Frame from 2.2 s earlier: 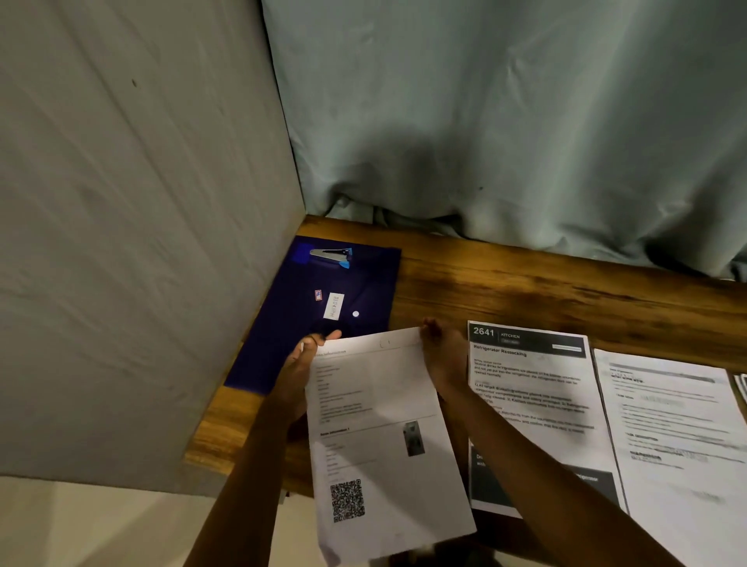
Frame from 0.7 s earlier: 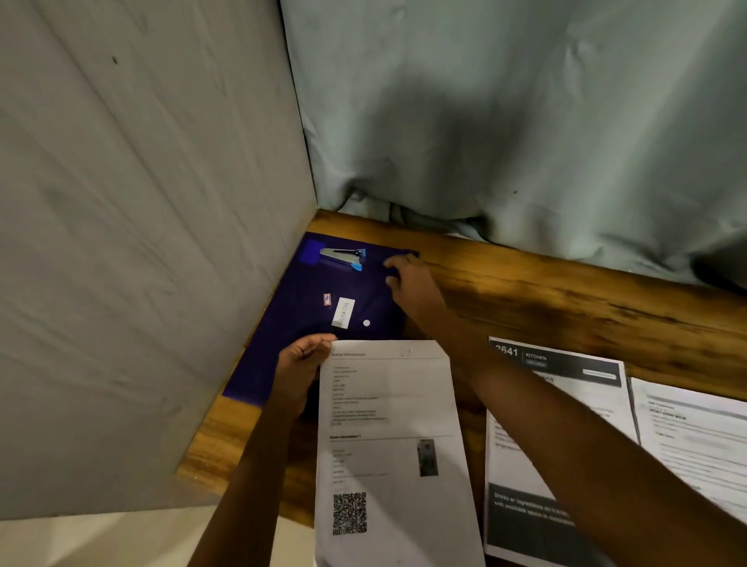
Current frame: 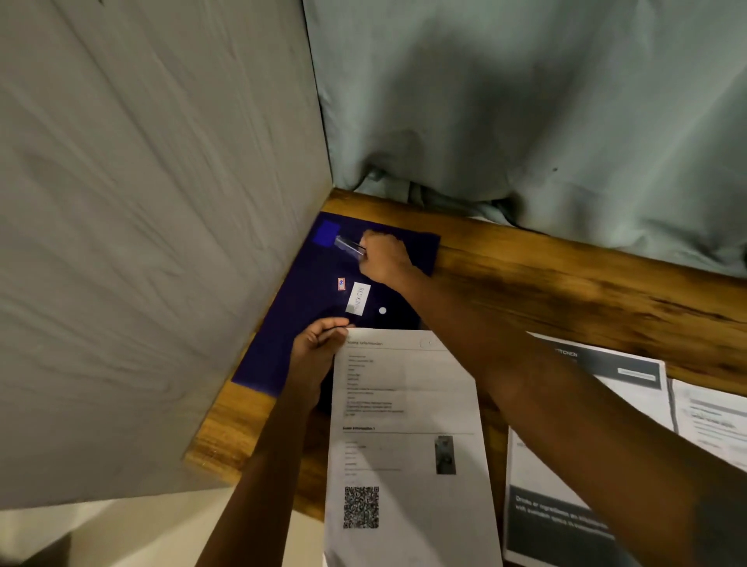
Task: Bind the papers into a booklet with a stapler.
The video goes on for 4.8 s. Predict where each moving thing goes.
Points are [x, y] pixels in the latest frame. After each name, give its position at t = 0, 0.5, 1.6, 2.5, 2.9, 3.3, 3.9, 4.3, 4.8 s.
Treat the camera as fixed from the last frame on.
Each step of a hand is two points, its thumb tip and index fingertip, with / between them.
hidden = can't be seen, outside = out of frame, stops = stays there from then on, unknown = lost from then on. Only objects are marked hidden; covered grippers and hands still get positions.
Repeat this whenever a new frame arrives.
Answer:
paper stack with QR code: [409, 447] [411, 446] [415, 453] [413, 445] [408, 443] [402, 441] [432, 390] [422, 393] [409, 408]
small blue and silver stapler: [351, 248] [385, 299] [376, 320] [414, 290] [472, 317] hidden hidden hidden [495, 333]
left hand: [344, 331]/[347, 324] [347, 330]/[348, 321] [354, 334]/[353, 320] [365, 359]/[362, 352] [353, 360]/[354, 352] [355, 351]/[358, 342] [341, 418]/[348, 429] [324, 473]/[334, 457] [314, 478]/[317, 445]
right hand: [363, 258]/[368, 240] [383, 311]/[387, 280] [376, 330]/[376, 303] [410, 299]/[410, 272] [482, 321]/[480, 317] [432, 317]/[437, 284] [464, 277]/[454, 278] [441, 287]/[433, 291] [368, 466]/[379, 414]

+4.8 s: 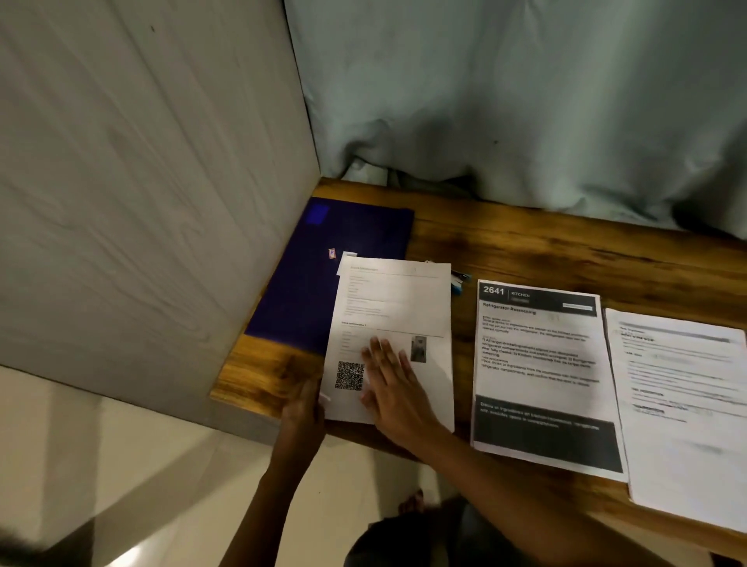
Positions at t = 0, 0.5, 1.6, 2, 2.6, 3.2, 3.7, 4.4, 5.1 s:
paper stack headed 2641: [544, 374] [544, 374] [544, 374] [538, 371] [534, 373] [525, 355] [559, 277] [558, 325] [577, 301]
left hand: [317, 403]/[318, 378] [319, 422]/[338, 382] [409, 385]/[433, 352] [506, 376]/[497, 342] [510, 347]/[480, 337] [489, 321]/[485, 316] [504, 267]/[501, 253] [504, 272]/[511, 261] [547, 274]/[542, 258]
right hand: [360, 386]/[367, 347] [370, 395]/[376, 357] [505, 360]/[526, 330] [581, 366]/[610, 357] [582, 369]/[605, 359] [579, 329]/[620, 315] [641, 260]/[638, 246] [639, 302]/[630, 292] [647, 324]/[654, 309]

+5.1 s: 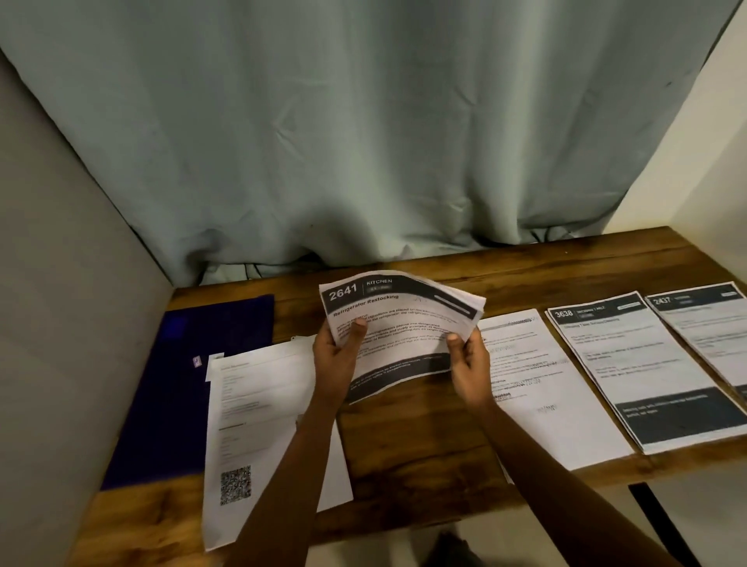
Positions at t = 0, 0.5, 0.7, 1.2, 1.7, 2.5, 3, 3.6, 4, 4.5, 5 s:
paper stack headed 2641: [399, 333] [401, 348] [403, 350] [397, 327] [394, 336] [392, 377] [408, 439] [407, 440] [406, 440] [409, 447] [409, 448]
left hand: [362, 321]/[355, 310] [353, 291]/[359, 274] [357, 273]/[354, 244] [363, 277]/[358, 262] [352, 287]/[354, 272] [328, 297]/[334, 296] [338, 359]/[347, 359] stops
right hand: [451, 334]/[452, 320] [451, 322]/[446, 315] [450, 325]/[444, 315] [451, 318]/[448, 305] [444, 325]/[445, 310] [440, 344]/[436, 331] [439, 388]/[440, 385] [440, 387]/[441, 389] [435, 408]/[431, 405] [444, 372]/[440, 374] [436, 369]/[438, 369]

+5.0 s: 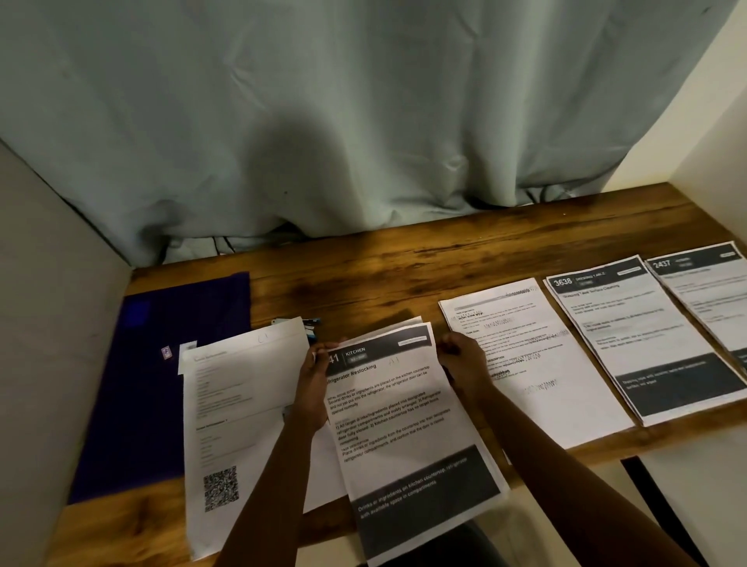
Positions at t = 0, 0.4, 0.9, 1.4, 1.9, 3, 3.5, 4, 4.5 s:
paper stack headed 2641: [407, 437] [406, 432] [405, 430] [407, 429] [406, 422] [405, 419] [406, 419] [403, 423] [409, 430]
right hand: [432, 349]/[434, 349] [427, 382]/[427, 382] [427, 344]/[430, 355] [434, 347]/[435, 346] [426, 375]/[427, 375] [429, 370]/[426, 369] [432, 337]/[431, 326] [420, 327]/[416, 333] [387, 335]/[375, 322]

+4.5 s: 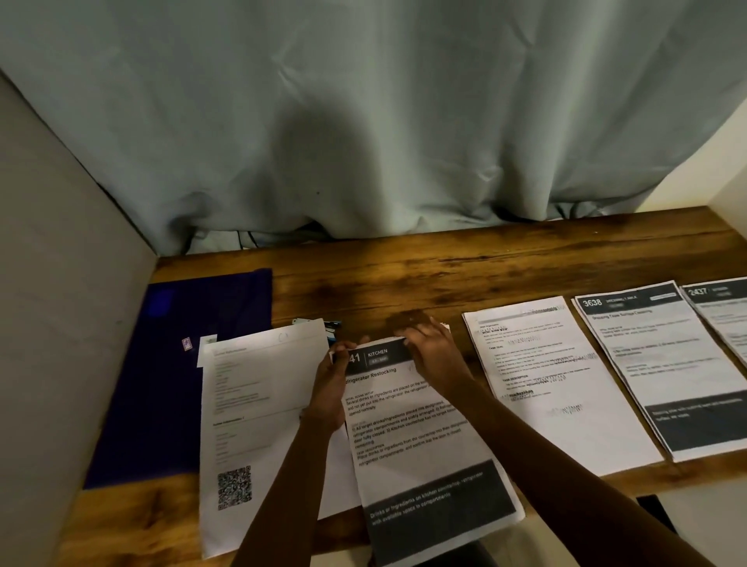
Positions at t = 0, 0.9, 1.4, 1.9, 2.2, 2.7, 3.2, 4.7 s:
small blue and silver stapler: [330, 329] [330, 329] [330, 329] [350, 317] [359, 319] [381, 318] [369, 338] [360, 343]
left hand: [346, 347]/[356, 350] [347, 361]/[350, 351] [343, 363]/[345, 355] [343, 364]/[346, 356] [344, 362]/[347, 354] [348, 364]/[344, 351] [351, 358]/[348, 348] [366, 369]/[356, 359]
right hand: [411, 344]/[399, 330] [410, 339]/[400, 335] [341, 338]/[338, 308] [365, 325]/[358, 302] [370, 324]/[363, 307] [383, 331]/[371, 312] [372, 346]/[360, 333] [365, 351]/[355, 337]

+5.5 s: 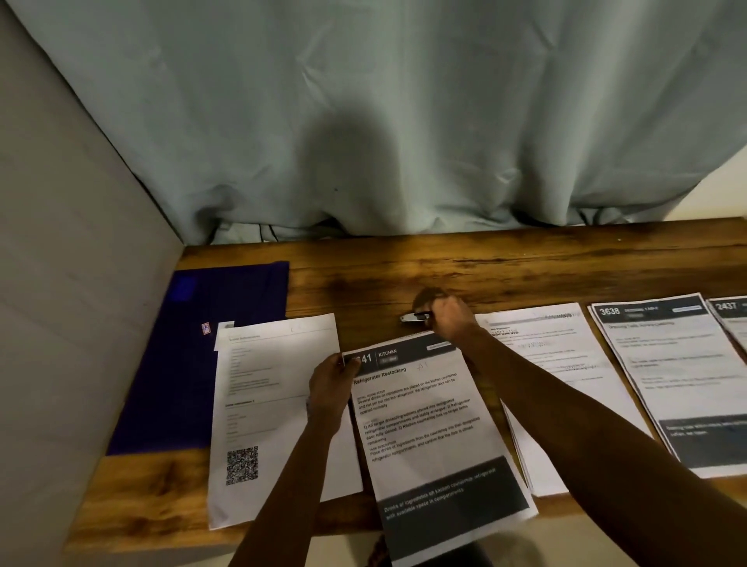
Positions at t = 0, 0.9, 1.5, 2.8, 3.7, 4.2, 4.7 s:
paper stack headed 2641: [430, 442] [353, 415] [350, 414] stops
white paper stack with scribbled text: [566, 392] [566, 392] [566, 392] [585, 274] [553, 369] [540, 406] [544, 413]
left hand: [356, 358]/[355, 362] [283, 333]/[286, 331] [394, 336]/[377, 315] [526, 266]/[515, 265] [486, 280]/[497, 281] [472, 320]/[481, 314] [471, 329]/[479, 327]
right hand: [429, 319]/[432, 311] [396, 393]/[397, 382] [507, 363]/[514, 342] [642, 268]/[633, 261] [586, 345]/[574, 347] [574, 376]/[564, 372] [560, 339]/[561, 336]

